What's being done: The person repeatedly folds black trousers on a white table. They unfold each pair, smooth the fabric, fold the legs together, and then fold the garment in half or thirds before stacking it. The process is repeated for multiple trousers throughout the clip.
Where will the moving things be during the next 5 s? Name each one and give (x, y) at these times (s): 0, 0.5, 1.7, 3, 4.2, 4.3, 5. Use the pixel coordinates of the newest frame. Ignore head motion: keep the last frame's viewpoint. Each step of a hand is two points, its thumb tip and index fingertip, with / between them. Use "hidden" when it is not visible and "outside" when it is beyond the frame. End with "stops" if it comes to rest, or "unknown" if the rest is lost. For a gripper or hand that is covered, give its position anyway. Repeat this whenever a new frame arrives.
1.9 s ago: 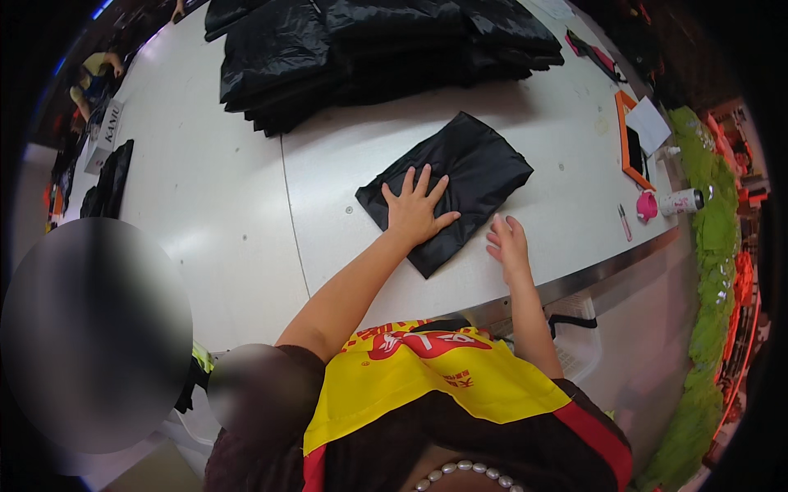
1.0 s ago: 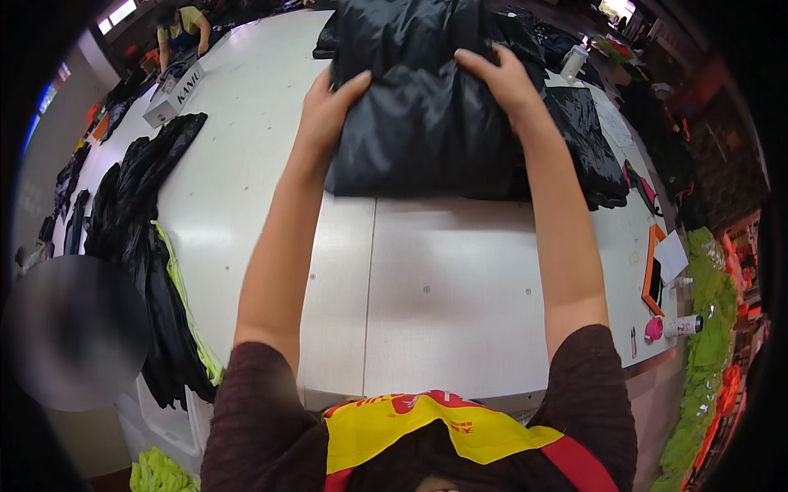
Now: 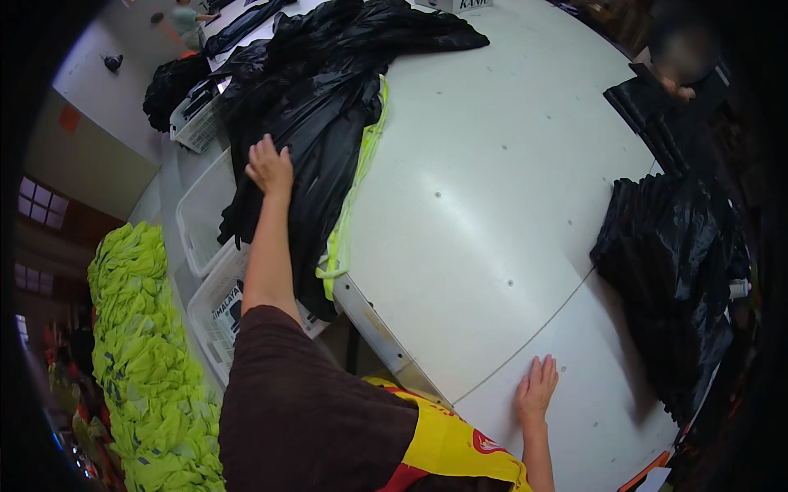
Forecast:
black trousers: (314, 135) (314, 135) (343, 70) (408, 168) (440, 423) (424, 430) (409, 447)
left hand: (284, 148)/(268, 136) (351, 213)/(318, 182) (332, 79)/(316, 57) (436, 218)/(441, 208) (372, 422)/(381, 420) (365, 436)/(382, 421) (361, 472)/(365, 463)
right hand: (527, 380)/(538, 360) (432, 327)/(448, 299) (435, 339)/(454, 316) (453, 318)/(467, 300) (442, 422)/(453, 390) (444, 431)/(457, 400) (410, 444)/(433, 427)

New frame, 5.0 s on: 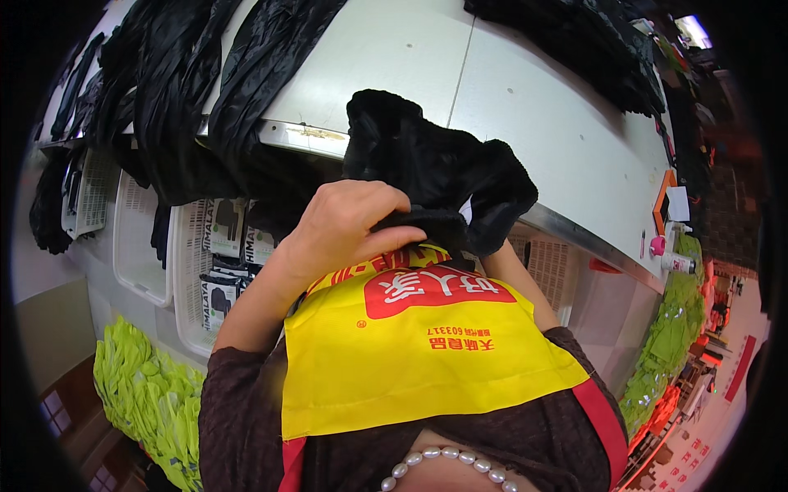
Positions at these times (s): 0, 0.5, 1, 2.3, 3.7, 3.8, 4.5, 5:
black trousers: (431, 178) (454, 220) (521, 209) (583, 191) (578, 188) (575, 189) (402, 174) (227, 273)
pink thread snips: (643, 245) (643, 245) (643, 245) (636, 221) (627, 196) (630, 194) (625, 204) (625, 204)
left hand: (409, 230)/(402, 207) (502, 196)/(495, 183) (542, 165)/(529, 162) (588, 163)/(582, 159) (581, 183)/(585, 158) (578, 183)/(580, 161) (352, 132)/(362, 110) (132, 293)/(132, 273)
right hand: (433, 201)/(438, 168) (450, 216)/(455, 182) (500, 215)/(488, 195) (631, 222)/(628, 227) (622, 197)/(627, 197) (624, 191)/(628, 190) (515, 175)/(504, 159) (360, 195)/(337, 182)

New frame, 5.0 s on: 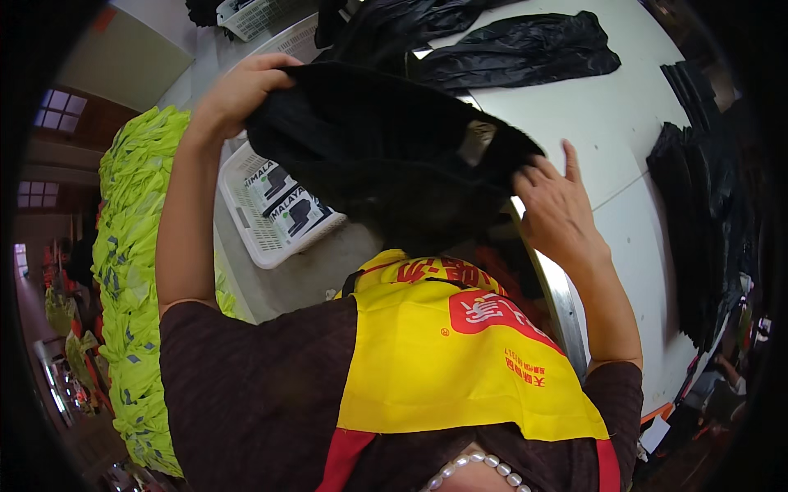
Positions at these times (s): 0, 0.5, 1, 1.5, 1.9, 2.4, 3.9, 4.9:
black trousers: (388, 154) (360, 152) (387, 165) (526, 36) (552, 231) (557, 227) (507, 212) (525, 299)
left hand: (293, 80)/(310, 71) (264, 106)/(292, 77) (303, 119)/(296, 120) unknown
right hand: (519, 210)/(516, 186) (435, 199)/(415, 185) (507, 225)/(488, 218) unknown

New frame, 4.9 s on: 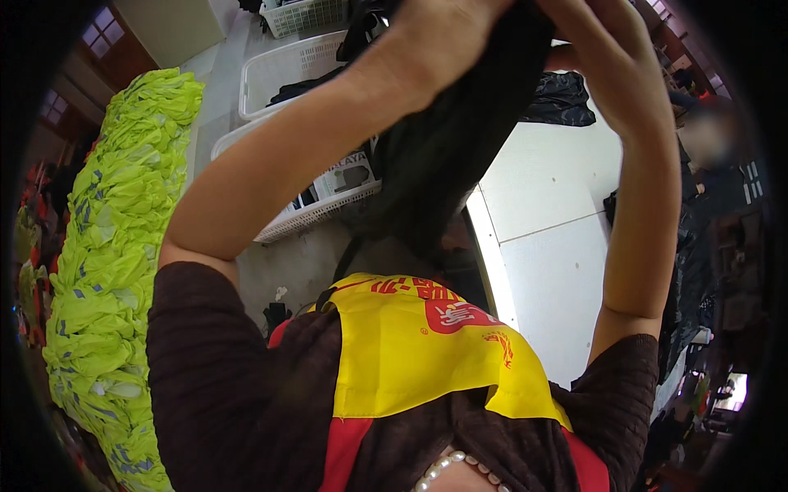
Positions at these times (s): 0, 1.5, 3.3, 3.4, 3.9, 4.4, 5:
black trousers: (449, 148) (505, 157) outside outside (544, 265) (554, 255) (553, 227)
left hand: outside (417, 164)/(446, 179) unknown
right hand: outside (665, 119)/(657, 76) unknown

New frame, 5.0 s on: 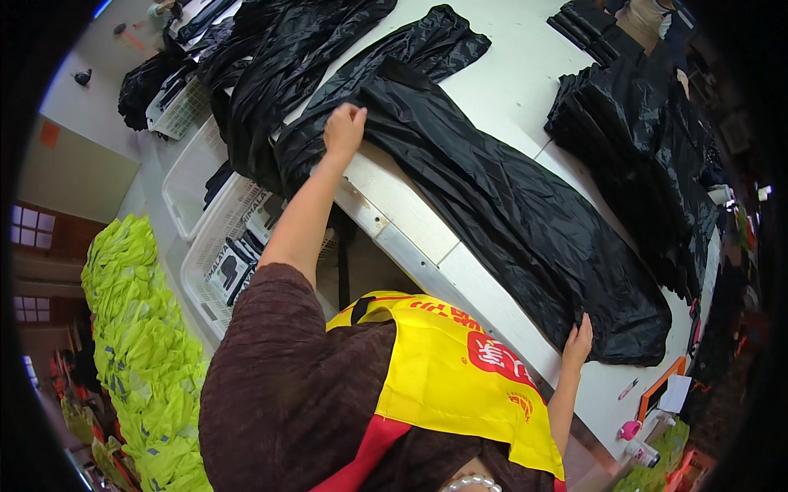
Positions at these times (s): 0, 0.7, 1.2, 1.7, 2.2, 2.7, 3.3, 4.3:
black trousers: (511, 215) (518, 207) (539, 219) (506, 197) (511, 197) (515, 205) (540, 153) (537, 261)
left hand: (364, 109)/(357, 114) (398, 29)/(390, 25) outside (359, 89)/(349, 92) (400, 9)/(401, 12) (392, 84)/(384, 87) outside (298, 92)/(304, 92)
right hand: (577, 326)/(586, 315) (594, 312)/(595, 309) (600, 324)/(609, 316) (572, 324)/(578, 309) (570, 323)/(578, 308) (569, 325)/(578, 310) (669, 363)/(676, 344) (543, 383)/(563, 370)

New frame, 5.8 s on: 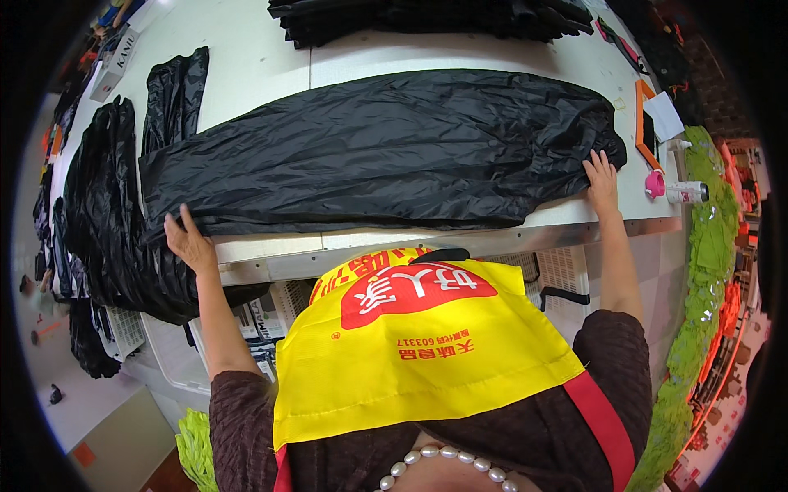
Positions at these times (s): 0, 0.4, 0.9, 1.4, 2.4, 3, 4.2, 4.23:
black trousers: (388, 154) (399, 170) (392, 180) (335, 185) (336, 179) (399, 174) (484, 107) (479, 111)
left hand: (198, 234)/(186, 209) (174, 218)/(179, 210) (192, 206)/(193, 198) (151, 227)/(148, 215) (180, 182)/(168, 198) (190, 211)/(192, 217) (576, 111)/(599, 95) (571, 124)/(593, 108)
right hand: (596, 178)/(587, 161) (601, 168)/(612, 172) (590, 206)/(602, 195) (547, 170)/(564, 160) (564, 159)/(579, 153) (556, 183)/(580, 179) (323, 244)/(307, 210) (325, 243)/(310, 209)

